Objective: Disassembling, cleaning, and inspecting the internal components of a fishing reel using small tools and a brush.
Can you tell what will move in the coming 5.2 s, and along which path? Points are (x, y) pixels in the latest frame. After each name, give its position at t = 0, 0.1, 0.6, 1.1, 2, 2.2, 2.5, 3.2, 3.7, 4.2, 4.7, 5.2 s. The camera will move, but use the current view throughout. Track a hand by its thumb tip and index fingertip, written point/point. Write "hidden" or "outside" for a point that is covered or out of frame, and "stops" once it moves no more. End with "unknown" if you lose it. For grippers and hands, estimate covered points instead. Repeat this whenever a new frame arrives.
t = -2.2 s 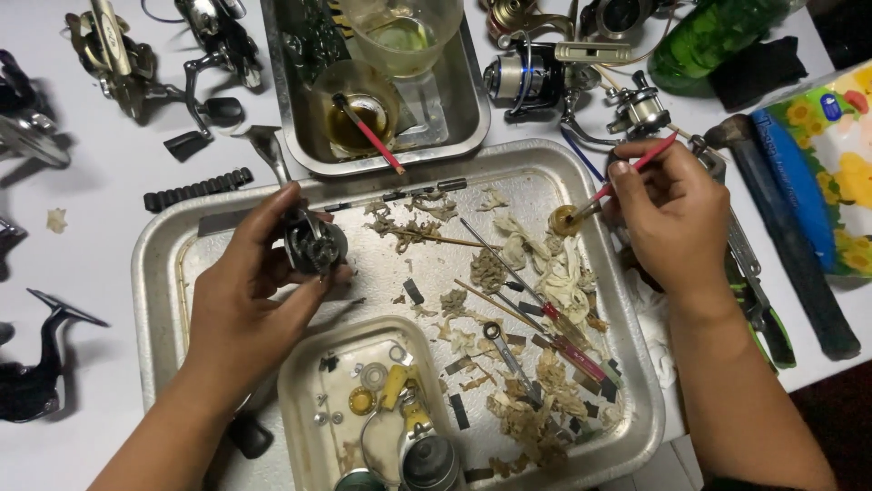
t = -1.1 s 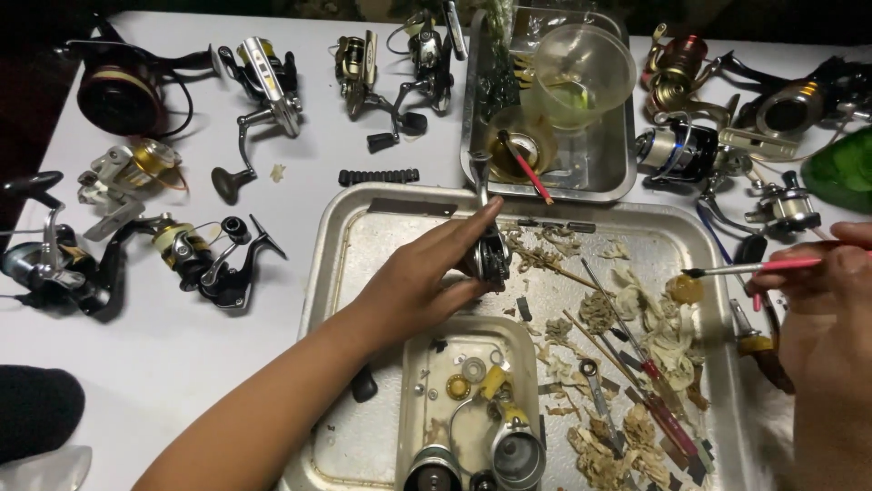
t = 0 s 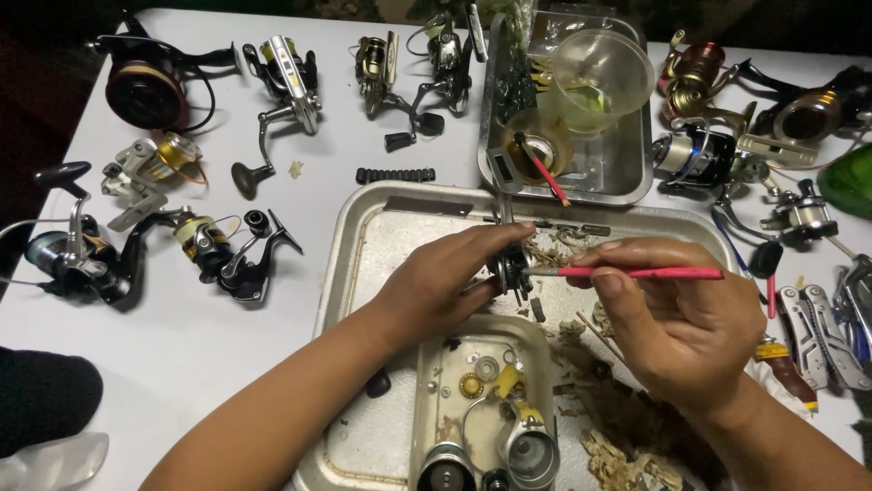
open fishing reel body: (510, 259) (512, 259) (510, 261) (512, 262) (510, 261) (509, 262) (508, 262) (508, 261) (503, 260) (507, 256) (502, 245) (498, 245)
thin red-handled brush: (620, 273) (612, 269) (608, 290) (599, 292) (629, 307) (637, 292) (637, 266) (625, 258) (625, 277) (639, 274) (656, 262) (635, 300)
left hand: (500, 287)/(525, 232) (491, 287)/(525, 232) (496, 284)/(525, 235) (494, 280)/(526, 233) (488, 273)/(523, 234) (491, 277)/(522, 238) (486, 275)/(520, 238) (498, 275)/(520, 237) (494, 281)/(517, 238) (485, 272)/(514, 222) (501, 274)/(504, 206) (505, 284)/(503, 207)
right hand: (603, 270)/(608, 251) (593, 274)/(600, 256) (592, 291)/(600, 279) (582, 292)/(583, 277) (614, 304)/(620, 289) (627, 287)/(626, 278) (632, 264)/(631, 252) (620, 255)/(619, 242) (618, 274)/(619, 260) (631, 270)/(634, 260) (649, 259)/(657, 249) (622, 298)/(634, 288)

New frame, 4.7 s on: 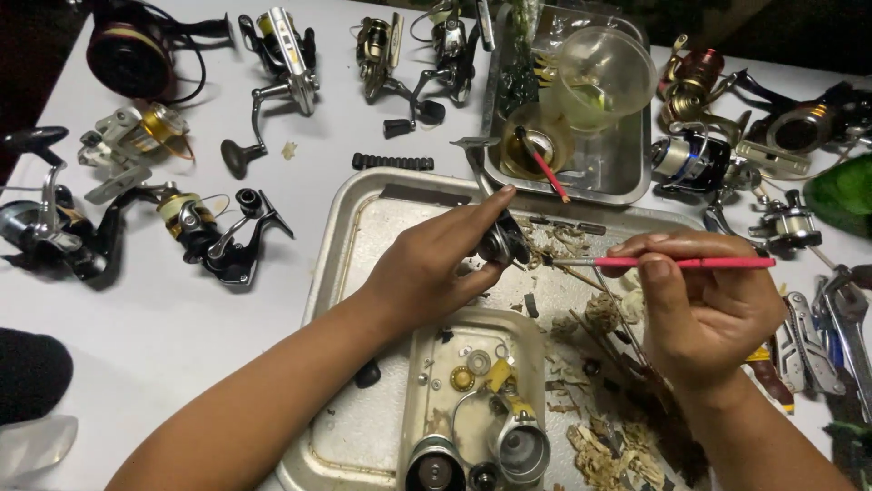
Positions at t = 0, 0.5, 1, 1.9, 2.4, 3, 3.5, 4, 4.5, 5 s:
open fishing reel body: (501, 239) (497, 238) (497, 237) (483, 210) (484, 212) (490, 221) (489, 223) (488, 231) (490, 229) (489, 204)
thin red-handled brush: (657, 262) (636, 299) (599, 295) (631, 258) (625, 262) (628, 267) (841, 250) (770, 287) (763, 284) (797, 290)
left hand: (498, 268)/(507, 198) (501, 279)/(506, 200) (500, 274)/(508, 199) (499, 251)/(486, 174) (499, 256)/(490, 175) (502, 264)/(497, 181) (507, 266)/(506, 184) (500, 278)/(502, 196) (502, 273)/(504, 193) (496, 238)/(500, 184)
right hand: (650, 258)/(658, 249) (623, 296)/(635, 287) (578, 297)/(591, 288) (622, 258)/(638, 253) (615, 263)/(631, 254) (618, 268)/(632, 258) outside (757, 286)/(764, 270) (747, 278)/(755, 265) (847, 274)/(839, 259)

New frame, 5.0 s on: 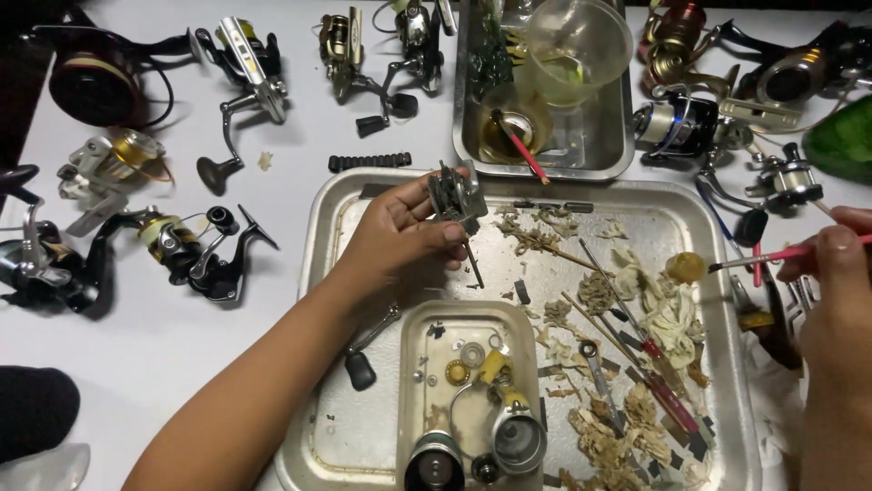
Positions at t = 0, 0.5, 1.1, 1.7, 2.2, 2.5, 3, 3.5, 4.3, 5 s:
open fishing reel body: (456, 198) (458, 203) (468, 214) (463, 210) (461, 206) (457, 207) (458, 206) (436, 179) (449, 192) (452, 194)
thin red-handled brush: (793, 252) (724, 230) (558, 253) (503, 267) (480, 277) (501, 273) (524, 267) (567, 246) (532, 261) (551, 244)
left hand: (464, 233)/(468, 175) (471, 243)/(468, 175) (476, 259)/(473, 179) (477, 257)/(469, 179) (477, 250)/(464, 178) (474, 253)/(461, 178) (474, 251)/(460, 171) (450, 209)/(452, 168) (461, 226)/(459, 171) (459, 233)/(469, 172)
right hand: (843, 232)/(835, 215) (712, 231)/(741, 205) (559, 249)/(578, 235) (507, 281)/(509, 269) (498, 285)/(497, 275) (516, 265)/(525, 262) (530, 255)/(543, 251) (570, 247)/(579, 233) (537, 262)/(545, 249) (558, 242)/(558, 231)

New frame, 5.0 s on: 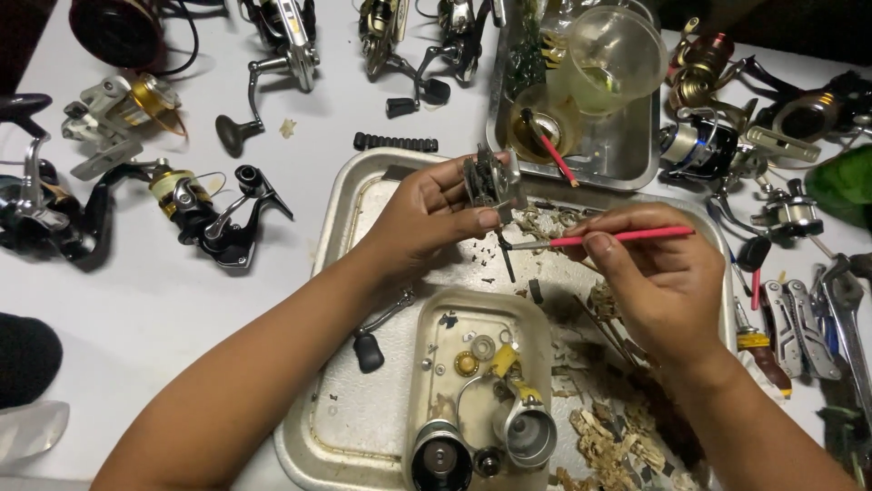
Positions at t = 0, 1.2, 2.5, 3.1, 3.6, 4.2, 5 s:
thin red-handled brush: (598, 239) (567, 265) (695, 313) stops
left hand: (501, 219)/(507, 162) (499, 203)/(492, 161) (499, 219)/(495, 149) (501, 241)/(491, 152) (510, 251)/(499, 158) stops
right hand: (591, 241)/(592, 230) (548, 272)/(560, 259) (721, 340)/(723, 322) (511, 233)/(524, 219) (525, 227)/(532, 223) (525, 232)/(532, 224) (535, 224)/(535, 225)

